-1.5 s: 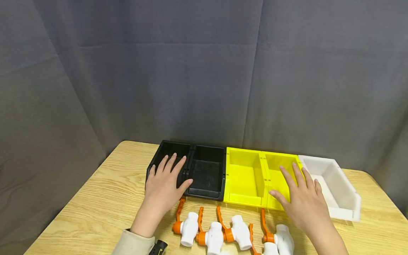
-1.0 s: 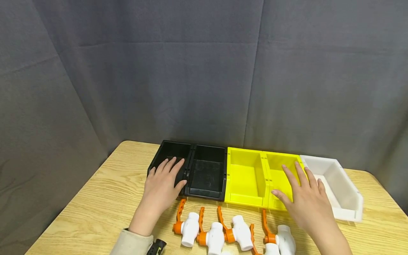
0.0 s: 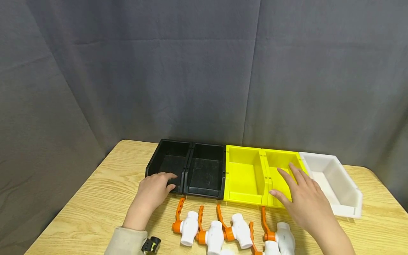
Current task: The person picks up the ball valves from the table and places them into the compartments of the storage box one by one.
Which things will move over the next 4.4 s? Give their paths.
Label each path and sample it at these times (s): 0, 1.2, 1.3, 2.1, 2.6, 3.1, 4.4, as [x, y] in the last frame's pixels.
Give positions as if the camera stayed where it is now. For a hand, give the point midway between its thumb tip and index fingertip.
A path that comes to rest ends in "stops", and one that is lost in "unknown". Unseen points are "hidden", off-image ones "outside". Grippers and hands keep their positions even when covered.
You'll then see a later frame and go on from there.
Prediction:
white ball valve with orange handle: [282, 237] [282, 237] [282, 237] [282, 237] [282, 237] [281, 238] [319, 233]
right hand: [270, 177] [274, 193] [273, 196] [276, 232] [271, 239] [271, 240] [308, 231]

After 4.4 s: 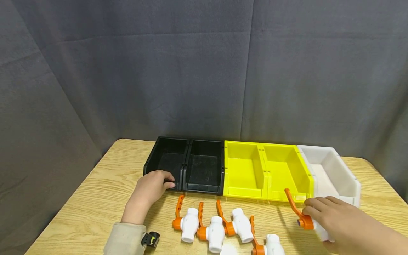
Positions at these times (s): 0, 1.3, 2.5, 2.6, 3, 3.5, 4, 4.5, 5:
white ball valve with orange handle: [319, 225] [340, 182] [327, 176] [327, 176] [325, 178] [322, 181] stops
right hand: [308, 224] [328, 187] [316, 179] [315, 179] [313, 180] stops

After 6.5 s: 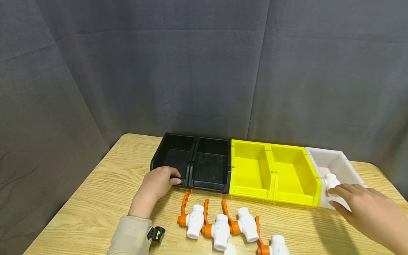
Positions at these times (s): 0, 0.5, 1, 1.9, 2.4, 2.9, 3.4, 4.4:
right hand: [322, 197] [310, 209] [296, 218] [278, 235] [268, 247] [263, 247] stops

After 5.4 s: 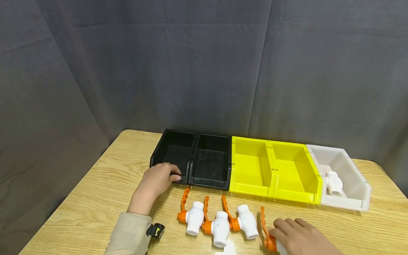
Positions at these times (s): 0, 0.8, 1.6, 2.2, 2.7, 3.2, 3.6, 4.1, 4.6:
white ball valve with orange handle: [281, 246] [294, 224] [305, 197] [303, 186] [299, 177] [295, 173] [290, 172] [286, 174] [285, 176]
right hand: [267, 241] [281, 221] [292, 197] [290, 186] [287, 178] [283, 174] [280, 173] [277, 175] [277, 177]

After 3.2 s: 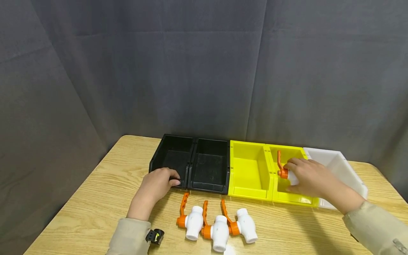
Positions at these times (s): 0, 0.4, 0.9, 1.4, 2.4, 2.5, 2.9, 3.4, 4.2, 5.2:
white ball valve with orange handle: [293, 176] [288, 174] [284, 176] stops
right hand: [281, 176] [278, 176] [275, 177] [276, 180] [274, 180] [275, 179] [280, 175] [279, 175] [263, 188] [243, 210]

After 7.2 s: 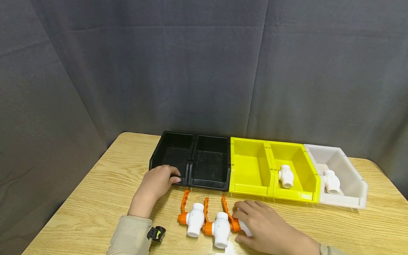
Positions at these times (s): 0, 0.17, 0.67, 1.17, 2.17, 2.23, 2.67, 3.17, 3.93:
white ball valve with orange handle: [245, 225] [245, 225] [245, 225] [244, 224] [250, 219] [250, 217] [254, 208] [259, 195] [256, 179]
right hand: [232, 221] [234, 220] [235, 221] [235, 220] [240, 212] [240, 211] [244, 201] [250, 189] [249, 177]

